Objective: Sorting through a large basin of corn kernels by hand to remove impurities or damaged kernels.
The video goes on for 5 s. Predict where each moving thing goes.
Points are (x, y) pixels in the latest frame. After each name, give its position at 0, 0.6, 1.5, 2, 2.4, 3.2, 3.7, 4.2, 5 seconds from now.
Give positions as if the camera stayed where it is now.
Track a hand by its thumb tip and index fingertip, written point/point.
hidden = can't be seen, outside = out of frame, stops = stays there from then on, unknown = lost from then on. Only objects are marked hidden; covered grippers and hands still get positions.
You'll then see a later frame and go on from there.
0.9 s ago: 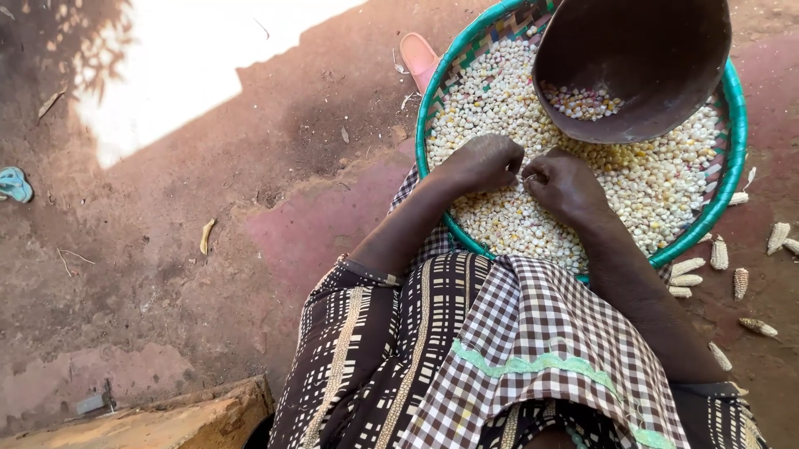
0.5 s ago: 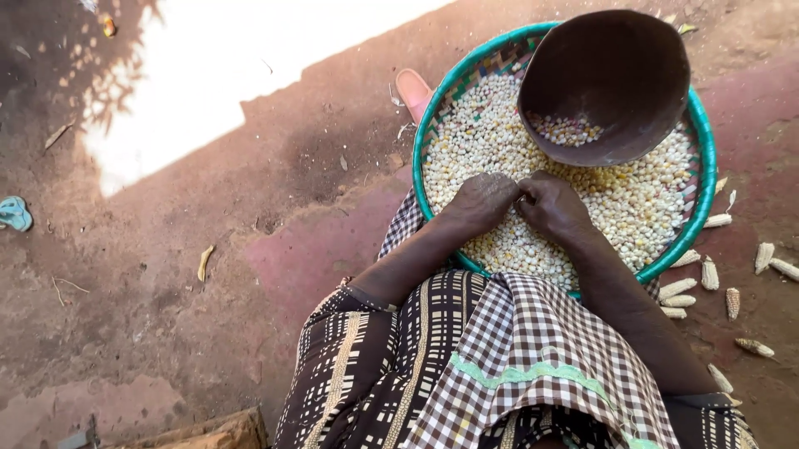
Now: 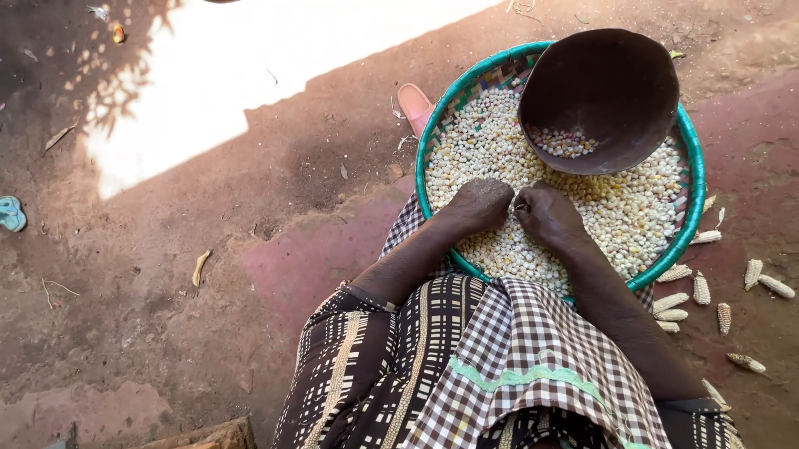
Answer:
small pinch of corn kernels: hidden hidden hidden hidden (512, 229) (502, 207) (496, 194) hidden hidden
left hand: (502, 217)/(499, 207) (511, 179)/(514, 185) (436, 122)/(453, 144) (443, 122)/(459, 143) (447, 126)/(459, 145) stops
right hand: (520, 216)/(523, 214) (517, 214)/(520, 211) (488, 199)/(497, 185) (472, 250)/(468, 227) (515, 236)/(501, 225) (474, 219)/(470, 213) (496, 200)/(494, 200) (481, 237)/(475, 226) (477, 238)/(478, 223)

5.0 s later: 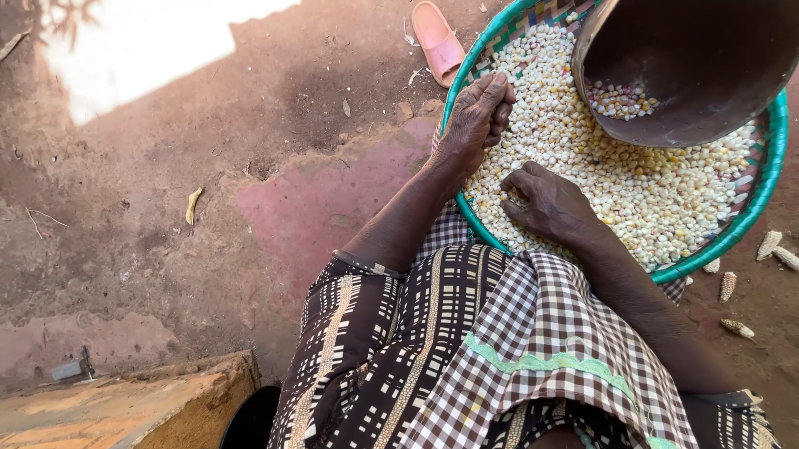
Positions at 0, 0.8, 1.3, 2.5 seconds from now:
right hand: (508, 208)/(510, 191) (541, 172)/(531, 169) (539, 182)/(529, 165) (525, 185)/(524, 176)

